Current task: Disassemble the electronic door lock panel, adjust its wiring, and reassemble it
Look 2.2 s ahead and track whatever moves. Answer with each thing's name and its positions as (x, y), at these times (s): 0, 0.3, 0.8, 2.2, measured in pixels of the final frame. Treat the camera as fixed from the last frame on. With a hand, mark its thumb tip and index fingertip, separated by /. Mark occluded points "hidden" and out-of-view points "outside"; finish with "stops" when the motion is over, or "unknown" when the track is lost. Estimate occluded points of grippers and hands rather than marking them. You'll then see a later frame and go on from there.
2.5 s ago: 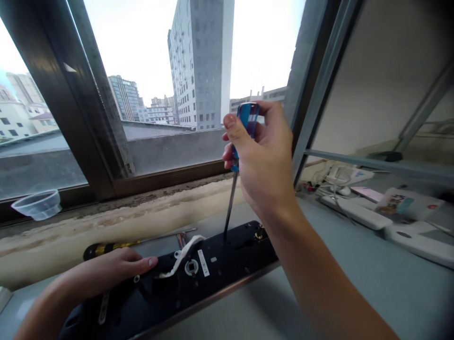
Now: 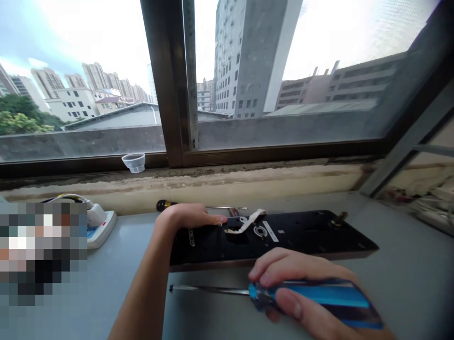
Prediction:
blue-handled screwdriver: (277, 296) (277, 299) (379, 255) (440, 239)
small dark screw: (171, 288) (175, 289) (221, 281) (261, 225)
left hand: (223, 223)/(209, 233) (225, 223)/(210, 234) (254, 196)/(252, 198) (272, 232)/(273, 228)
right hand: (270, 291)/(266, 298) (271, 293)/(265, 296) (428, 219)/(401, 236) outside

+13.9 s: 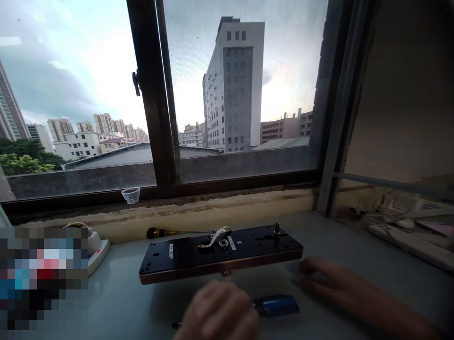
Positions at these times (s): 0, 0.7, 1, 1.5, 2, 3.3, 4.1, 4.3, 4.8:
black and copper door lock panel: (222, 253) (222, 253) (222, 251) (223, 243) (224, 229) (223, 245) (222, 247) (220, 245) (222, 230)
left hand: (243, 308)/(240, 299) (144, 279)/(154, 244) (146, 268)/(155, 246) (147, 252)/(144, 235) (151, 243)/(144, 230) (162, 247)/(161, 255) (158, 245)/(157, 258) (155, 241)/(152, 259) (152, 234)/(154, 232)
right hand: (302, 277)/(298, 273) (288, 249)/(275, 229) (289, 250)/(275, 230) (294, 240)/(285, 224) (294, 230)/(289, 216) (274, 228)/(272, 232) (273, 228)/(273, 235) (272, 228)/(272, 239) (286, 218)/(280, 214)

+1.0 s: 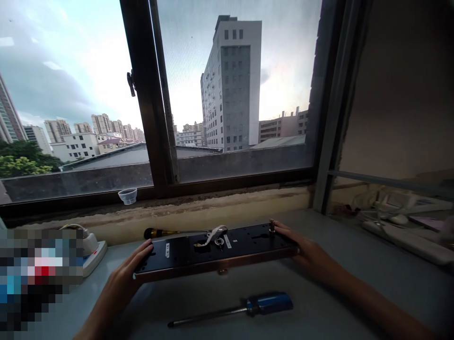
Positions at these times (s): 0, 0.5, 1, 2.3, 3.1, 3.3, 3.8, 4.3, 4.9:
black and copper door lock panel: (219, 250) (218, 242) (220, 229) (219, 245) (219, 246) (217, 244) (217, 229) (222, 237) (217, 252)
left hand: (143, 268)/(152, 246) (143, 253)/(140, 236) (147, 243)/(140, 231) (158, 247)/(158, 255) (155, 245)/(154, 258) (152, 241)/(149, 259) (148, 235)/(151, 233) (133, 235)/(141, 230) (141, 258)/(143, 241)
right hand: (284, 248)/(271, 229) (288, 238)/(280, 222) (288, 228)/(284, 214) (269, 226)/(268, 230) (269, 226)/(269, 233) (268, 226)/(268, 237) (280, 216)/(275, 212) (300, 207)/(283, 209) (286, 229)/(271, 218)

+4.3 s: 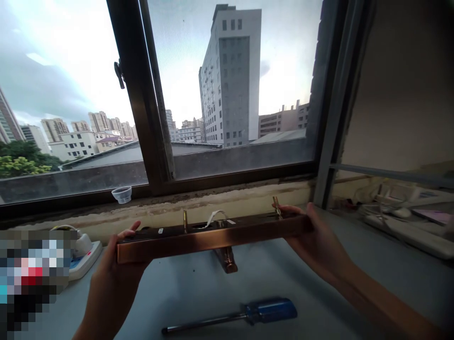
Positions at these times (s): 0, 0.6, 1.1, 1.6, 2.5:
black and copper door lock panel: (217, 236) (214, 252) stops
left hand: (122, 237)/(131, 231) (133, 260)/(136, 242) (137, 248)/(143, 240) (139, 252)/(138, 243) (125, 246)/(125, 247)
right hand: (300, 203)/(282, 205) (285, 226)/(269, 215) (278, 227)/(266, 218) (276, 223)/(267, 218) (285, 327)/(266, 308)

